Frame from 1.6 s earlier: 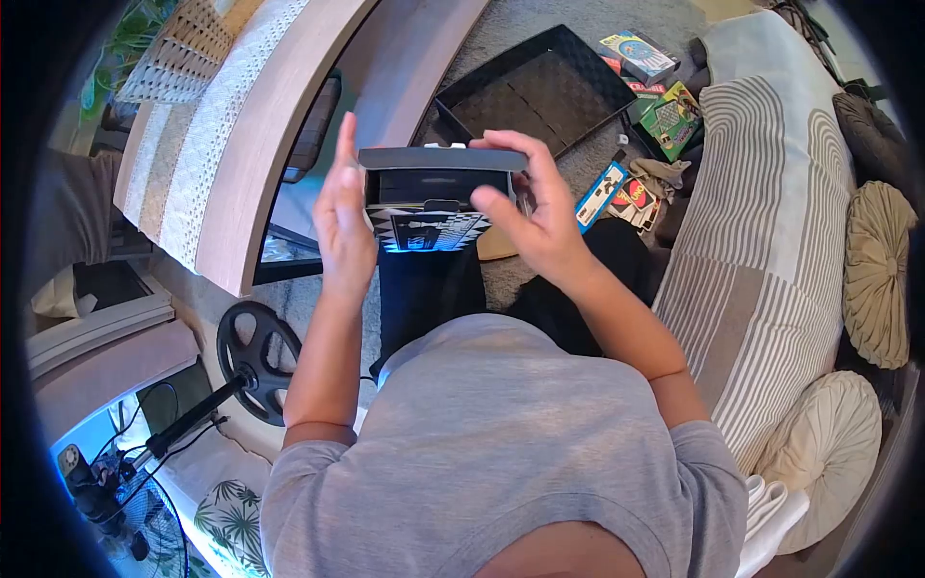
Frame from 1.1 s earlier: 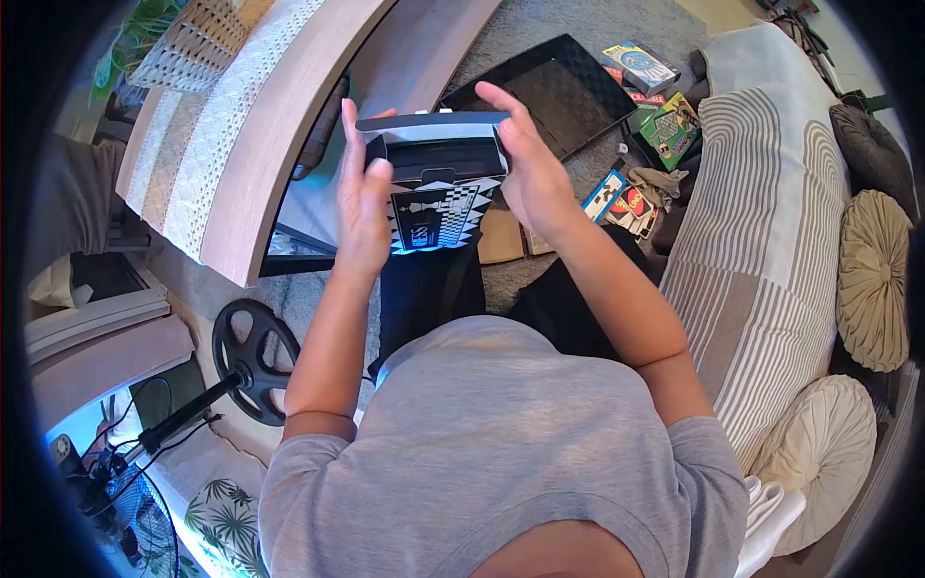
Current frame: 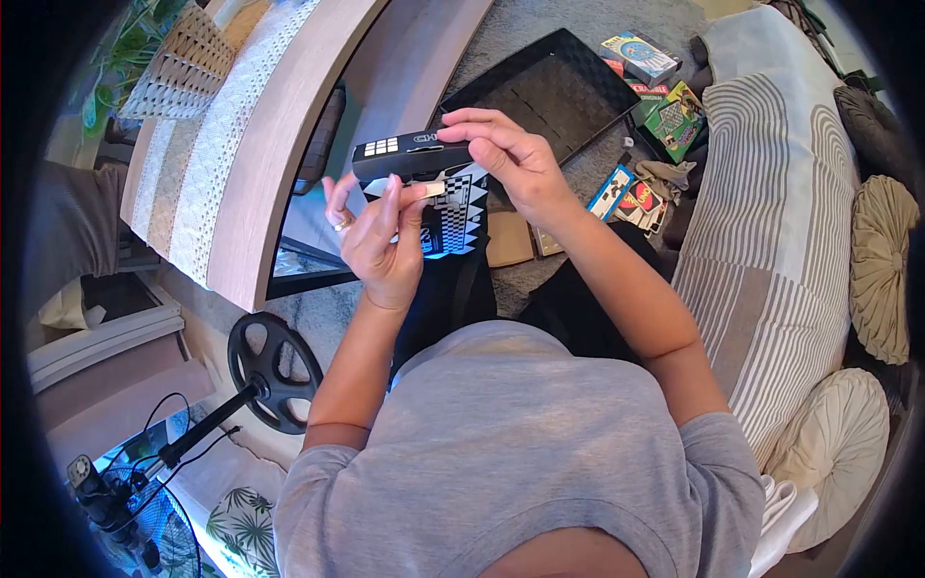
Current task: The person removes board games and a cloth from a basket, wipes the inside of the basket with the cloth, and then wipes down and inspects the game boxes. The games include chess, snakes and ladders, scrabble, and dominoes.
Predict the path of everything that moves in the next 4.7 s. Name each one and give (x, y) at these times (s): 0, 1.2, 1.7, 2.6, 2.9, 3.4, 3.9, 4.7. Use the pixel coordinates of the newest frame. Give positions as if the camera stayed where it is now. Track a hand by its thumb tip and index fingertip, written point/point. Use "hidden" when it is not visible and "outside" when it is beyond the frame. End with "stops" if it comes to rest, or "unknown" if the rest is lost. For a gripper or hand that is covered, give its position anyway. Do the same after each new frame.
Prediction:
black chess box: (429, 192) (447, 197) (451, 195) (437, 164) (497, 65) (506, 89) (480, 181) (575, 154)
beige cloth: (665, 175) (665, 175) (665, 175) (665, 175) (665, 175) (669, 173) (651, 178) (616, 221)
left hand: (421, 200)/(403, 172) (422, 165)/(424, 130) (419, 173)/(423, 144) (419, 189)/(381, 161) (463, 54)/(450, 37) (432, 44)/(450, 44) (494, 127)/(518, 122) (539, 84)/(554, 100)
right hand: (474, 148)/(447, 139) (465, 181)/(459, 160) (466, 181)/(460, 165) (475, 202)/(478, 149) (565, 176)/(558, 170) (651, 170)/(657, 171) (671, 192)/(664, 178) (602, 262)/(623, 214)

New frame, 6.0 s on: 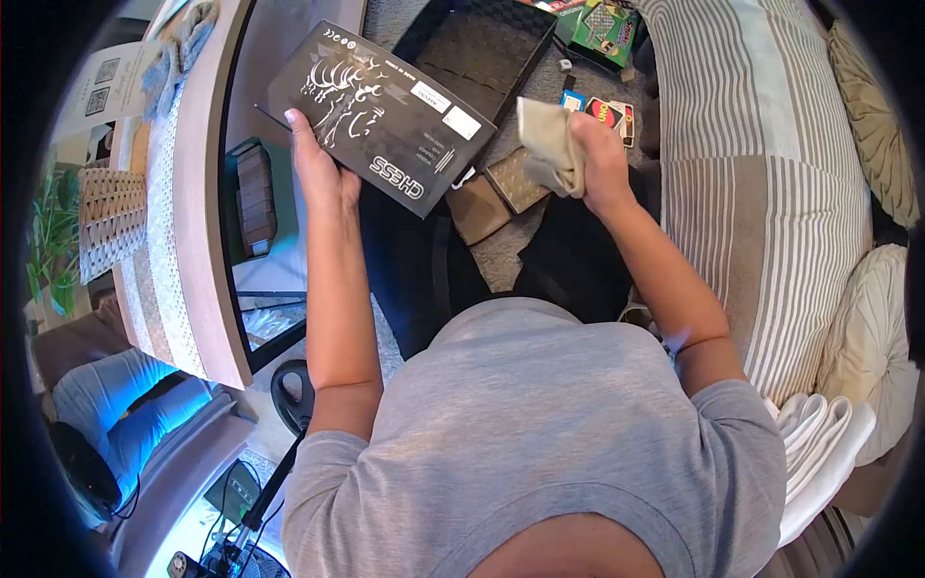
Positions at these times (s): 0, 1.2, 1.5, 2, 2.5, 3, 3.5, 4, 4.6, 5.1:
black chess box: (379, 118) (375, 72) (385, 86) (376, 89) stops
green snakes and ladders box: (604, 32) (604, 32) (604, 32) (607, 26) (603, 48) (457, 214) (360, 227) (333, 230) (320, 250) (321, 246)
beige cloth: (551, 146) (524, 182) (526, 177) (578, 81) (599, 121) (567, 171) (491, 149) stops
left hand: (293, 114)/(324, 93) (344, 69)/(330, 50) (345, 78)/(337, 58) (345, 86)/(310, 68) (375, 129)/(347, 101) (460, 213)/(437, 136) (354, 269)/(327, 228) (317, 254)/(247, 229) (277, 254)/(232, 247) (279, 255)/(220, 253)
right hand: (564, 129)/(547, 130) (513, 153)/(511, 155) (516, 146)/(512, 152) (593, 49)/(580, 56) (625, 88)/(608, 89) (518, 171)/(499, 145) (462, 120)/(466, 102) (368, 167)/(345, 164) (344, 201)/(324, 197) (345, 204)/(333, 179)

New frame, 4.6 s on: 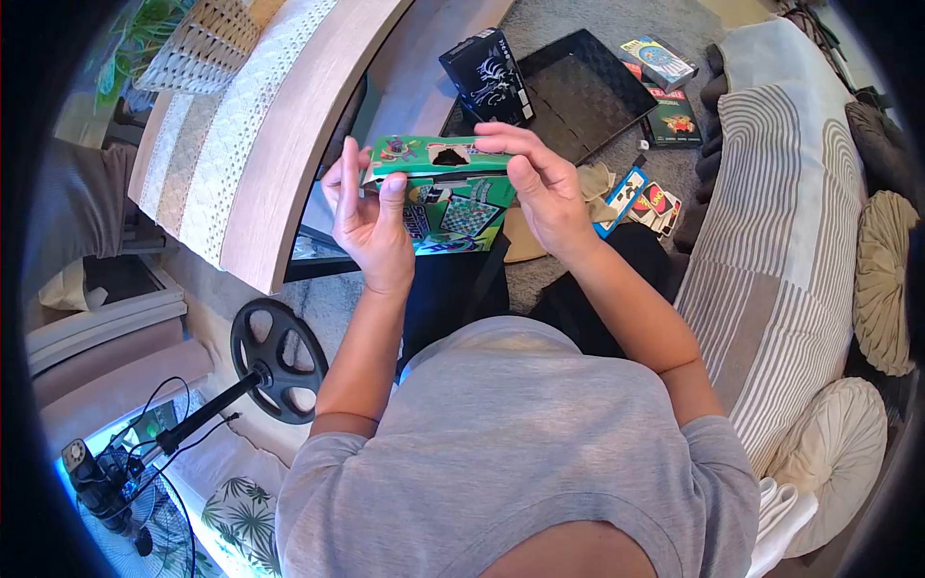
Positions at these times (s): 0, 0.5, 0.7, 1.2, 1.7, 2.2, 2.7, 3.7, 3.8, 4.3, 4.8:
green snakes and ladders box: (445, 192) (449, 187) (449, 189) (453, 194) (451, 186) (458, 183) (460, 172) (463, 224) (469, 222) (477, 227) (500, 224)
left hand: (398, 173)/(352, 139) (401, 174)/(340, 136) (391, 171)/(346, 136) (383, 174)/(380, 138) (389, 153)/(380, 119) (401, 153)/(395, 124) (421, 151)/(417, 133) (414, 303)/(368, 170) (416, 304)/(370, 172) (393, 307)/(378, 194) (442, 303)/(427, 208)
right hand: (514, 162)/(486, 148) (507, 165)/(507, 138) (510, 171)/(509, 149) (514, 183)/(515, 165) (518, 169)/(513, 153) (513, 176)/(521, 153) (501, 176)/(509, 153) (504, 199)/(496, 200) (502, 199)/(488, 208) (500, 211)/(494, 210) (527, 198)/(516, 203)

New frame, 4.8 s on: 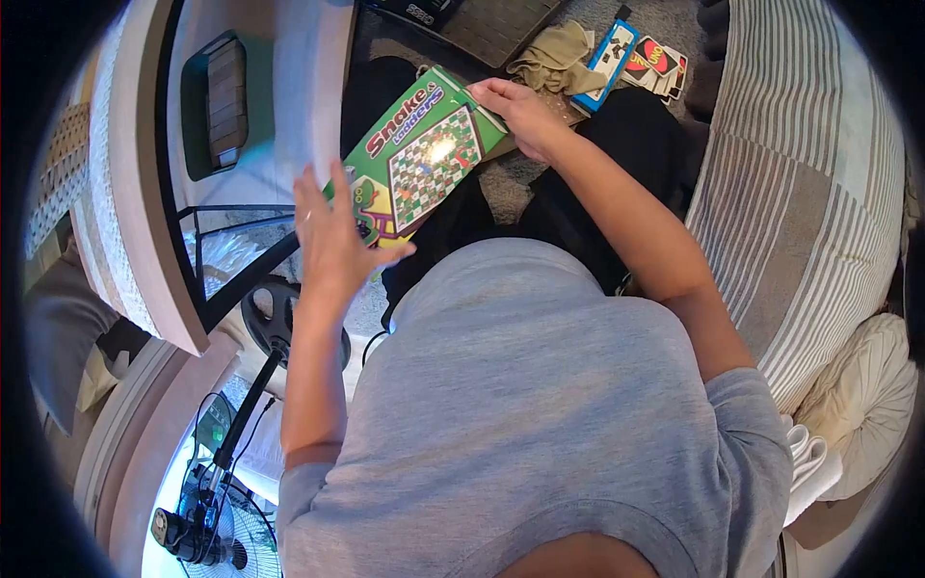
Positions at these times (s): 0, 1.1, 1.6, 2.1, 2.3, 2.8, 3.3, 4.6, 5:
green snakes and ladders box: (412, 159) (431, 150) (424, 138) (378, 146) (376, 146) (370, 147) (365, 151) (374, 142) (397, 136)
left hand: (399, 252)/(337, 156) (468, 192)/(422, 103) (411, 78)/(353, 49) (315, 71)/(319, 52) (298, 79)/(307, 57) (304, 82)/(301, 53) (317, 103)/(303, 67) (345, 88)/(329, 50) (366, 74)/(352, 38)
right hand: (473, 89)/(462, 99) (472, 91)/(460, 84) (439, 43)/(431, 41) (413, 44)/(401, 46) (417, 39)/(402, 46) (412, 54)/(395, 54) (386, 96)/(379, 66) (393, 86)/(393, 72) (421, 64)/(426, 49)

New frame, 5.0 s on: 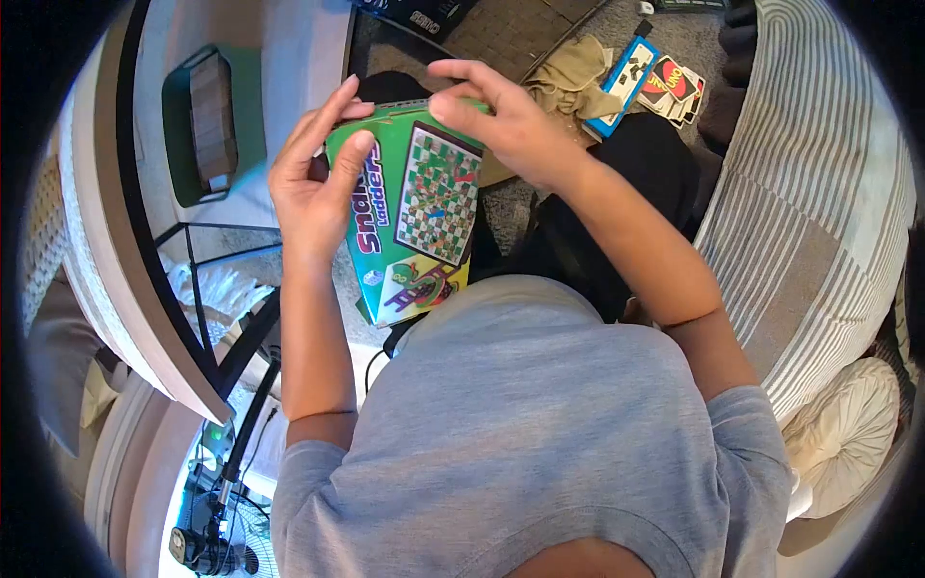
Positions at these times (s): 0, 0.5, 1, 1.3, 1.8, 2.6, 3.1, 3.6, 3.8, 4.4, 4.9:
green snakes and ladders box: (409, 205) outside outside outside stops
dark green Scrabble box: outside outside outside outside outside outside outside (672, 68) (599, 112) (442, 168) (449, 159)
right hand: (436, 117)/(437, 82) outside outside outside outside outside outside (720, 103)/(699, 91) (658, 127)/(629, 110) (554, 138)/(544, 124) (575, 97)/(584, 76)

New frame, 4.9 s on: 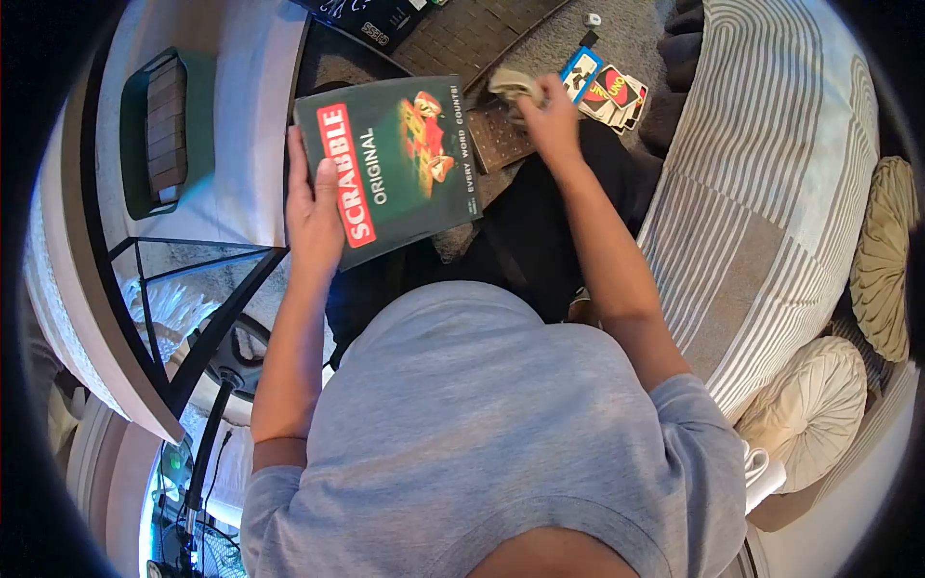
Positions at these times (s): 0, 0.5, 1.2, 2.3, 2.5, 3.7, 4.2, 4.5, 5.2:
dark green Scrabble box: (390, 168) (476, 163) (484, 142) outside (419, 1) (405, 4) stops
beige cloth: (516, 90) (511, 153) (558, 147) (605, 106) (657, 115) (618, 30) stops
left hand: (327, 157)/(299, 132) (439, 145)/(418, 108) (421, 116)/(409, 91) outside outside (360, 42)/(355, 6) (347, 41)/(340, 12) (344, 44)/(337, 16) (570, 115)/(564, 63)
right hand: (516, 106)/(525, 86) (479, 157)/(495, 97) (577, 132)/(546, 114) (640, 83)/(625, 80) (691, 102)/(679, 97) outside outside (633, 39)/(631, 40) (621, 64)/(624, 56)

